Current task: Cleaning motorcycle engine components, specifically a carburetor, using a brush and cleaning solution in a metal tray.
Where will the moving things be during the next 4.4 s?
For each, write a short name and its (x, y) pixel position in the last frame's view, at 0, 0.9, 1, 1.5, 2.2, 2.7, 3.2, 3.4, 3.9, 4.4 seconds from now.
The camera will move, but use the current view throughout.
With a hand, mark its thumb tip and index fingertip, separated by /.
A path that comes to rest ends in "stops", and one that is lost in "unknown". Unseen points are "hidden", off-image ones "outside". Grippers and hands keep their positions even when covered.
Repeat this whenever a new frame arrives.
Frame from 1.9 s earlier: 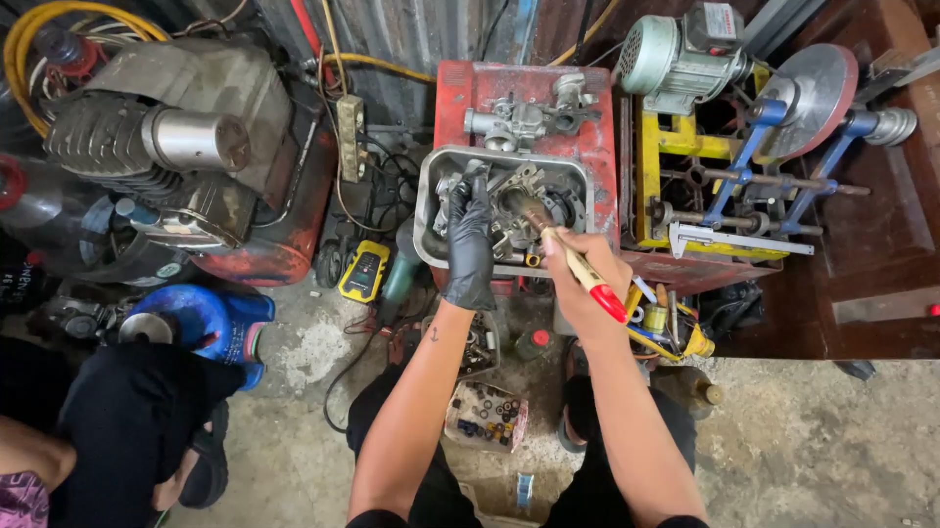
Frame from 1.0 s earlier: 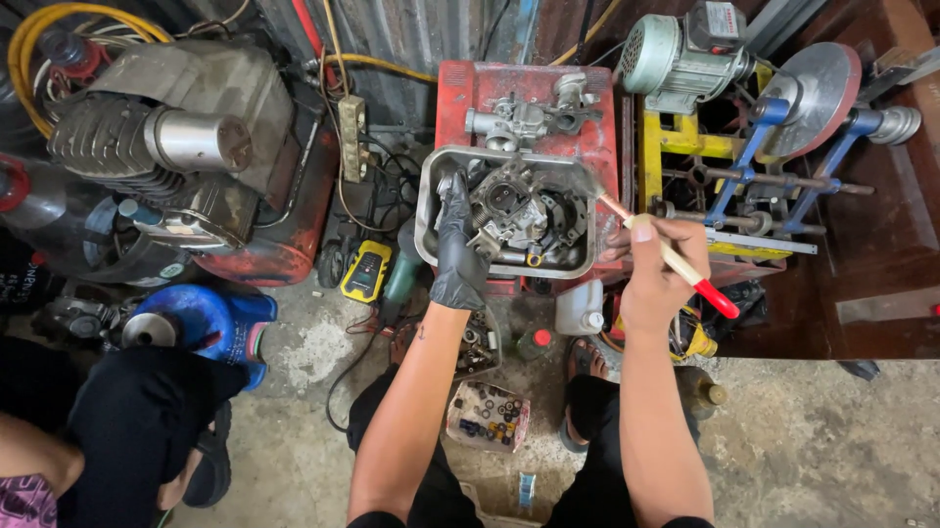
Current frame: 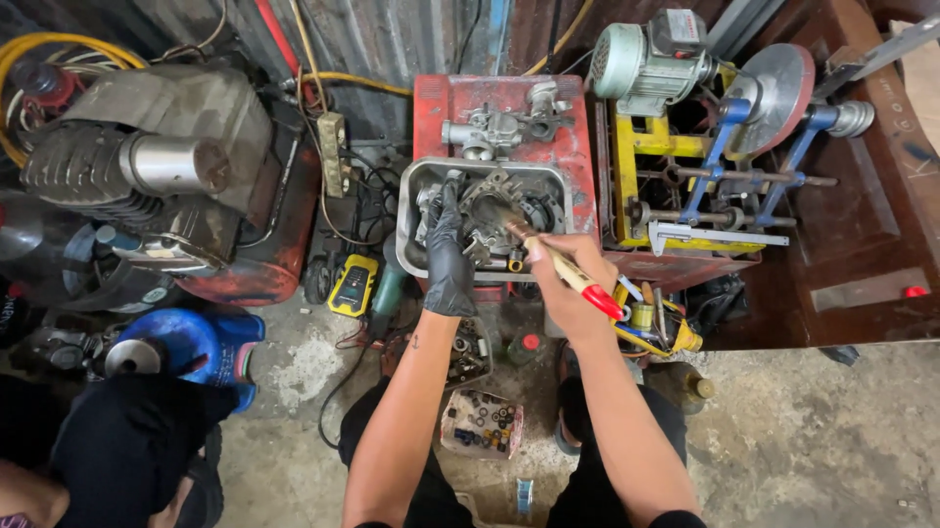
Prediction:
paintbrush with red-tipped wooden handle: (555, 258) (554, 258) (559, 260) (546, 264) (553, 263) (555, 261) (545, 264) (540, 265) (530, 266) (568, 250)
left hand: (454, 184)/(443, 184) (448, 186)/(443, 187) (448, 187)/(442, 189) (447, 182)/(445, 187) (455, 176)/(446, 187) (466, 192)/(463, 189) (458, 185)/(451, 187) (445, 191)/(437, 194) (444, 192)/(439, 197) (450, 187)/(447, 194)
right hand: (538, 244)/(543, 242) (535, 240)/(539, 242) (539, 242)/(544, 238) (523, 248)/(530, 246) (540, 255)/(543, 249) (539, 260)/(543, 250) (532, 256)/(532, 249) (523, 260)/(524, 252) (518, 257)/(515, 250) (553, 240)/(555, 234)

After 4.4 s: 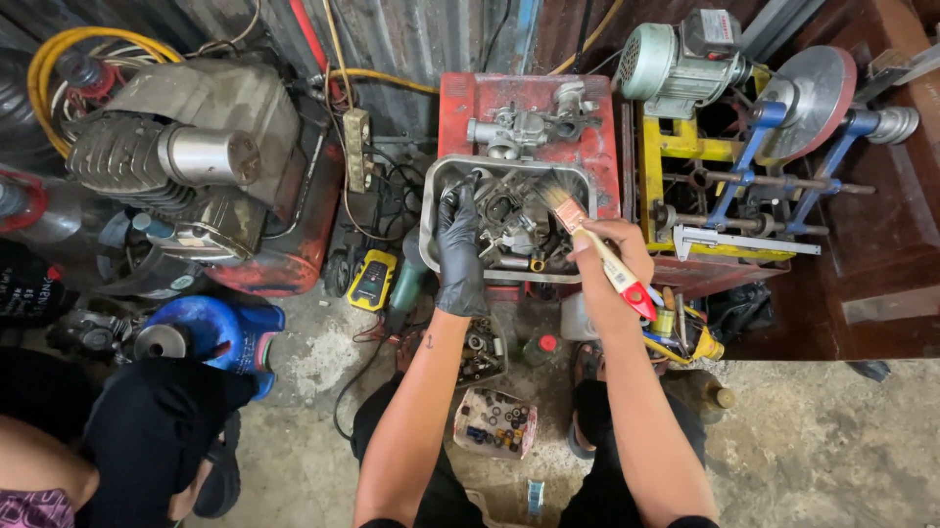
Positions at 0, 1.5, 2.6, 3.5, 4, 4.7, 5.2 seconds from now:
paintbrush with red-tipped wooden handle: (596, 246) (561, 257) (596, 248) (636, 245) (565, 273) (607, 250) (595, 257)
left hand: (474, 182)/(471, 189) (458, 195)/(458, 187) (461, 183)/(452, 182) (476, 198)/(468, 190) (480, 195)/(471, 196) (473, 193)/(469, 196) (482, 200)/(482, 210)
right hand: (582, 236)/(584, 230) (548, 252)/(547, 242) (580, 237)/(592, 223) (623, 232)/(629, 220) (545, 265)/(549, 248) (590, 234)/(595, 219) (578, 246)/(585, 230)

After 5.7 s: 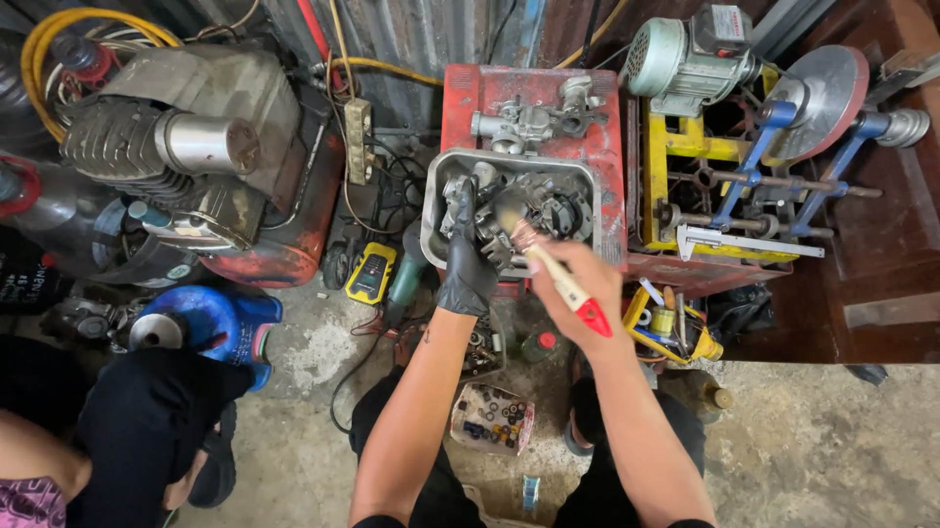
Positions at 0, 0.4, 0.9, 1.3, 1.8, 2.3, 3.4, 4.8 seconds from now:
paintbrush with red-tipped wooden handle: (549, 268) (577, 256) (571, 278) (563, 258) (564, 262) (602, 283) (559, 275) (577, 256)
left hand: (490, 189)/(491, 204) (487, 184)/(490, 197) (481, 184)/(486, 195) (481, 182)/(489, 194) (475, 176)/(487, 187) (457, 169)/(475, 178) (444, 194)/(435, 183) (456, 184)/(450, 182)
right hand: (532, 262)/(539, 250) (561, 247)/(568, 235) (548, 274)/(548, 266) (548, 254)/(550, 236) (545, 262)/(551, 247) (574, 271)/(579, 264) (541, 266)/(541, 256) (563, 246)/(569, 239)

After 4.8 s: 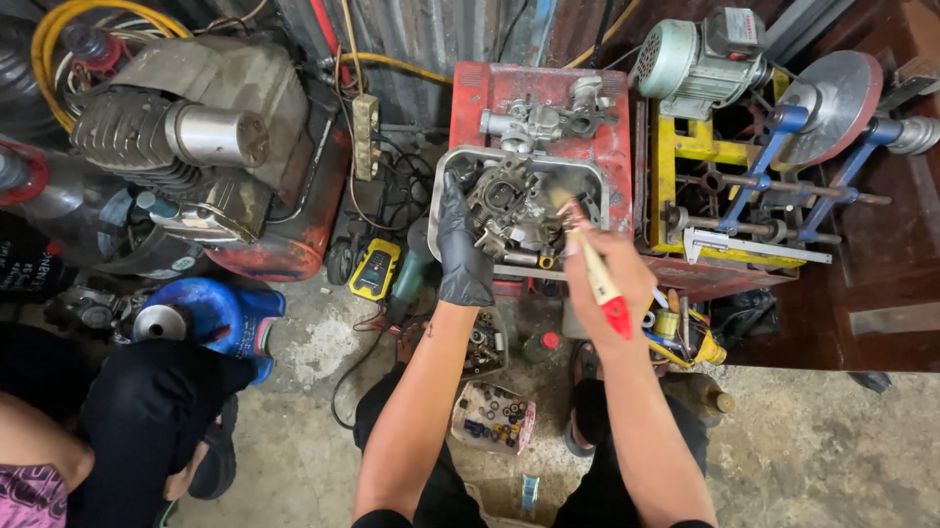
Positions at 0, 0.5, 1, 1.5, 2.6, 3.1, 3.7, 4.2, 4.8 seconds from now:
paintbrush with red-tipped wooden handle: (587, 257) (599, 253) (577, 268) (568, 264) (573, 275) (573, 262) (633, 253) (639, 254) (563, 275)
left hand: (465, 182)/(460, 180) (463, 192)/(470, 188) (457, 182)/(461, 181) (459, 170)/(458, 175) (473, 174)/(479, 191) (487, 186)/(494, 199) (454, 191)/(479, 208) (465, 197)/(464, 206) (475, 205)/(457, 191)
right hand: (574, 246)/(579, 239) (587, 243)/(588, 230) (564, 258)/(565, 249) (558, 258)/(561, 247) (553, 277)/(546, 268) (560, 264)/(559, 241) (616, 242)/(621, 224) (622, 239)/(630, 218) (535, 269)/(536, 255)

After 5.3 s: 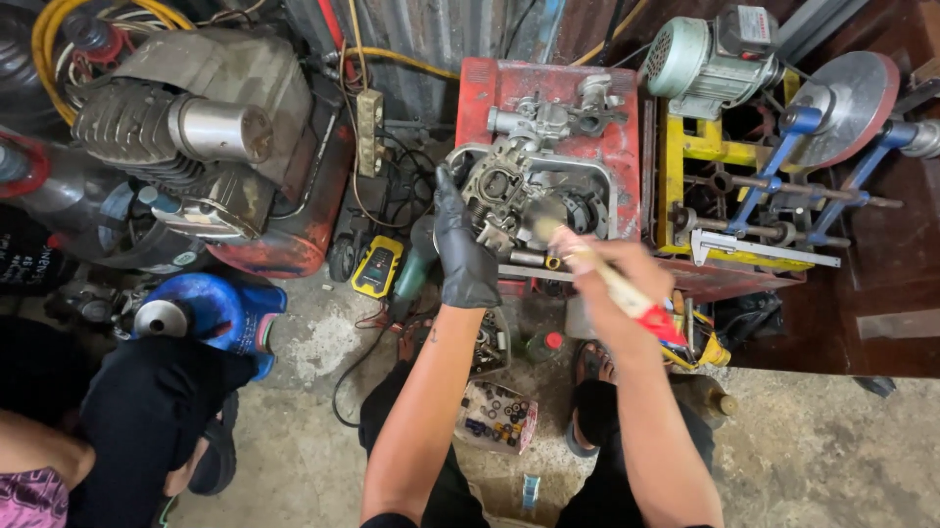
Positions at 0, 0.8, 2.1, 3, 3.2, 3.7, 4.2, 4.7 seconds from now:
paintbrush with red-tipped wooden handle: (602, 273) (586, 265) (608, 266) (573, 279) (596, 288) (633, 253) (662, 238) (610, 227)
grey metal carburetor body: (501, 195) (516, 201) (504, 198) (534, 212) (530, 213) (538, 216) (534, 212) (532, 211)
left hand: (484, 175)/(460, 164) (490, 180)/(478, 174) (465, 174)/(464, 163) (510, 195)/(500, 185) (483, 176)/(481, 182) (498, 170)/(494, 172) (487, 176)/(501, 186) (480, 186)/(509, 209)
right hand: (575, 262)/(582, 249) (569, 259)/(580, 246) (590, 251)/(594, 236) (553, 264)/(551, 254) (574, 267)/(571, 264) (616, 242)/(617, 232) (653, 226)/(661, 212) (595, 221)/(598, 201)

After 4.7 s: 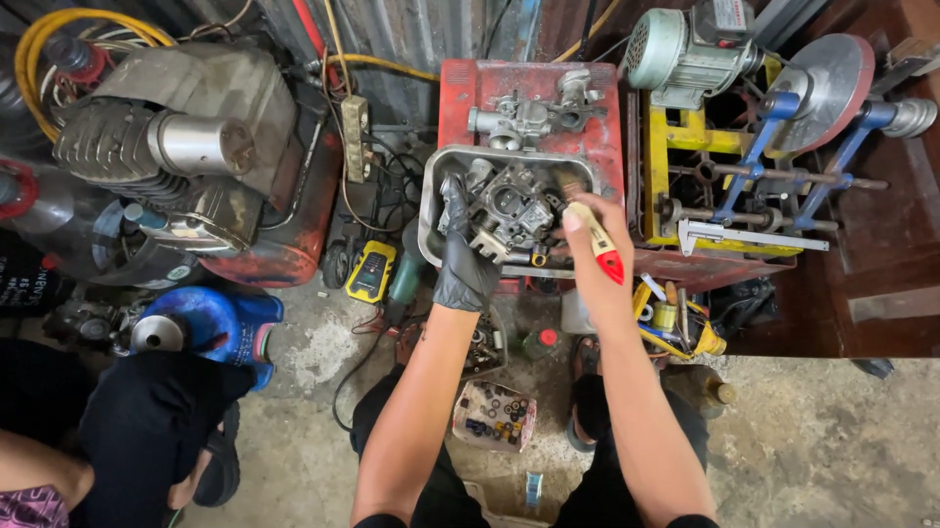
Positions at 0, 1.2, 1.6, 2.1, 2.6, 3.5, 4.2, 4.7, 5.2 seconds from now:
paintbrush with red-tipped wooden handle: (587, 223) (603, 220) (604, 224) (594, 224) (591, 226) (588, 227) (603, 221) (610, 223) (613, 221)
grey metal carburetor body: (511, 210) (539, 225) (539, 229) (530, 232) (527, 232) (527, 233) (542, 229) stops
left hand: (458, 188)/(488, 209) (504, 218)/(511, 201) (507, 223)/(523, 218) (508, 225)/(517, 229) (507, 215)/(514, 215) (508, 211)/(509, 210) (528, 230)/(520, 209) (536, 223)/(528, 208) (544, 226)/(535, 217)
right hand: (572, 217)/(575, 197) (578, 206)/(599, 193) (574, 208)/(594, 196) (565, 215)/(585, 199) (564, 217)/(585, 201) (558, 219)/(581, 202) (573, 209)/(594, 198) (585, 208)/(606, 198) (588, 207)/(610, 196)

